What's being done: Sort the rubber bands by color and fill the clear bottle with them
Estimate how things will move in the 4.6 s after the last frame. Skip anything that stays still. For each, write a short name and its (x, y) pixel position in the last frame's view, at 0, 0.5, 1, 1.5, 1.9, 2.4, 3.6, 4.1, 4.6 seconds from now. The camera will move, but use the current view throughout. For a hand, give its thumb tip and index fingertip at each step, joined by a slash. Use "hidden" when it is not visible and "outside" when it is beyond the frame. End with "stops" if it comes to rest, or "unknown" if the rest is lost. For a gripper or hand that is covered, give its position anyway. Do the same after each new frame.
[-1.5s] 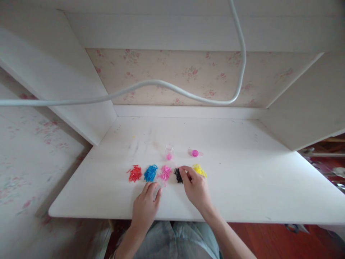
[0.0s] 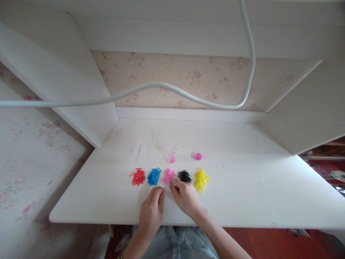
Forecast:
pink rubber band: hidden (160, 180) (172, 150) (174, 150) hidden hidden hidden hidden hidden
pink rubber band: hidden hidden hidden hidden (176, 179) (181, 160) (176, 150) hidden hidden
pink rubber band: hidden hidden hidden hidden hidden hidden hidden (163, 183) (159, 171)
left hand: (163, 194)/(165, 192) (158, 185)/(156, 182) (171, 153)/(173, 150) (172, 152)/(175, 148) (165, 177)/(167, 175) (165, 187)/(165, 181) (162, 187)/(164, 186) (162, 185)/(163, 183) (159, 174)/(158, 173)
right hand: (173, 183)/(169, 185) (165, 186)/(164, 187) (175, 191)/(169, 184) (177, 190)/(171, 185) (178, 183)/(174, 178) (185, 161)/(181, 159) (179, 151)/(177, 149) (175, 186)/(171, 186) (168, 187)/(165, 183)

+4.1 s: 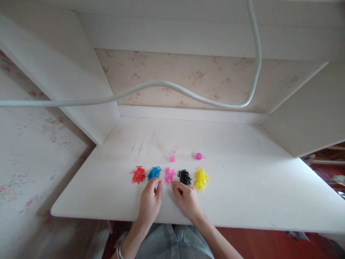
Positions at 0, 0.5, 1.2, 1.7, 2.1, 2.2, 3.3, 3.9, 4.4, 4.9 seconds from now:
pink rubber band: (163, 181) (160, 170) (177, 146) hidden hidden hidden hidden hidden hidden hidden
pink rubber band: hidden hidden hidden hidden (177, 168) (182, 155) hidden hidden hidden hidden
left hand: (162, 183)/(163, 182) (160, 172)/(158, 172) (174, 148)/(176, 145) (165, 165)/(166, 162) (167, 183)/(167, 180) (170, 185)/(168, 181) (164, 184)/(166, 180) (161, 185)/(165, 180) (166, 185)/(168, 183) (164, 182)/(166, 181)
right hand: (174, 185)/(170, 185) (168, 186)/(165, 182) (169, 187)/(165, 186) (171, 185)/(166, 183) (181, 170)/(177, 168) (185, 157)/(181, 156) (184, 159)/(181, 157) (173, 187)/(175, 188) (175, 179)/(174, 182) (173, 188)/(175, 189)

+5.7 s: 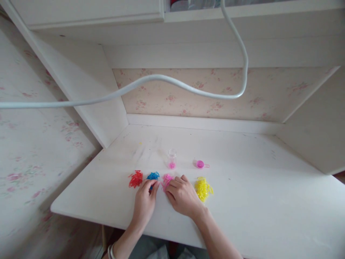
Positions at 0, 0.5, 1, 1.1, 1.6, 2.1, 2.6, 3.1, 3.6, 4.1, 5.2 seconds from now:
pink rubber band: (161, 181) (163, 166) (172, 151) (173, 152) hidden hidden hidden hidden hidden hidden hidden
pink rubber band: hidden hidden hidden hidden (170, 181) (182, 168) (172, 152) (171, 152) hidden hidden hidden
pink rubber band: hidden hidden hidden hidden hidden hidden hidden hidden hidden (168, 174) (171, 151)
left hand: (158, 183)/(158, 183) (160, 168)/(161, 168) (170, 150)/(171, 149) (170, 150)/(172, 149) (162, 167)/(165, 169) (162, 186)/(160, 192) (163, 185)/(162, 189) (162, 186)/(161, 192) (164, 184)/(164, 190) (168, 173)/(168, 178) (170, 151)/(169, 151)
right hand: (167, 192)/(169, 195) (167, 192)/(168, 195) (167, 192)/(169, 195) (167, 191)/(170, 195) (172, 183)/(170, 187) (182, 167)/(182, 170) (174, 151)/(174, 154) (173, 152)/(171, 154) (175, 162)/(173, 164) (176, 181)/(172, 179) (172, 191)/(176, 194)

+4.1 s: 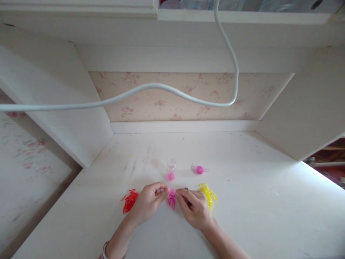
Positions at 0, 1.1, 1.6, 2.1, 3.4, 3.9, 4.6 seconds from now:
pink rubber band: (169, 190) (170, 162) hidden hidden hidden hidden hidden
pink rubber band: hidden hidden hidden hidden (159, 187) (161, 186) (161, 178)
left hand: (170, 189)/(170, 194) (169, 164)/(167, 163) (163, 174)/(162, 174) (160, 190)/(159, 196) (155, 186)/(158, 192) (160, 180)/(160, 185) (160, 176)/(159, 177)
right hand: (179, 196)/(175, 195) (176, 208)/(181, 211) (177, 203)/(180, 209) (182, 189)/(178, 193) (180, 173)/(176, 172) (167, 223)/(163, 223) (176, 207)/(176, 211)

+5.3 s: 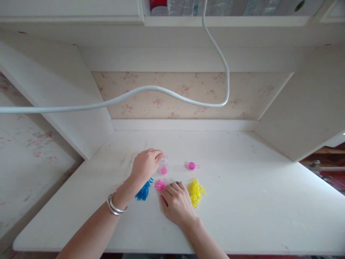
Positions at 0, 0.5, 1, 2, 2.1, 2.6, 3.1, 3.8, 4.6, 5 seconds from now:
pink rubber band: hidden hidden (158, 184) (160, 157) hidden hidden hidden hidden hidden hidden
left hand: (161, 154)/(163, 155) (151, 179)/(153, 178) (156, 183)/(156, 187) (158, 157)/(161, 158) (154, 157)/(159, 157) (144, 202)/(149, 198) (144, 202)/(149, 197) (146, 204)/(150, 200) (148, 203)/(149, 214) (147, 209)/(148, 218)
right hand: (163, 195)/(165, 199) (163, 194)/(164, 198) (163, 191)/(163, 195) (161, 192)/(162, 196) (161, 192)/(162, 196) (161, 192)/(162, 196) (165, 190)/(162, 189) (166, 189)/(165, 191) stops

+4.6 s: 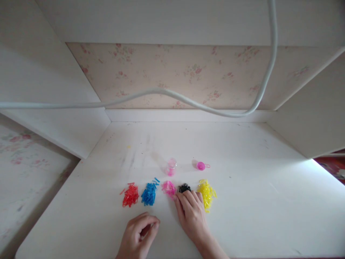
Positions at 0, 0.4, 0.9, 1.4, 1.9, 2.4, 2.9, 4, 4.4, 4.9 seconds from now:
pink rubber band: hidden hidden hidden (171, 200) (179, 172) (172, 166) hidden hidden hidden hidden
pink rubber band: hidden hidden hidden hidden hidden hidden hidden (169, 194) (165, 192) (169, 168)
left hand: (159, 222)/(160, 230) (159, 229)/(160, 235) (159, 231)/(160, 238) (156, 231)/(159, 236) (160, 199)/(162, 198) (160, 200)/(160, 201) (161, 198)/(161, 201) (166, 197)/(167, 200) (163, 192)/(165, 192) (167, 169)/(169, 165)
right hand: (177, 198)/(175, 199) (177, 200)/(175, 200) (176, 199)/(174, 197) (173, 202)/(171, 197) (182, 173)/(179, 175) (176, 167)/(172, 165) (179, 194)/(175, 192) (179, 209)/(176, 210) (176, 212)/(173, 211) (173, 220)/(170, 220)

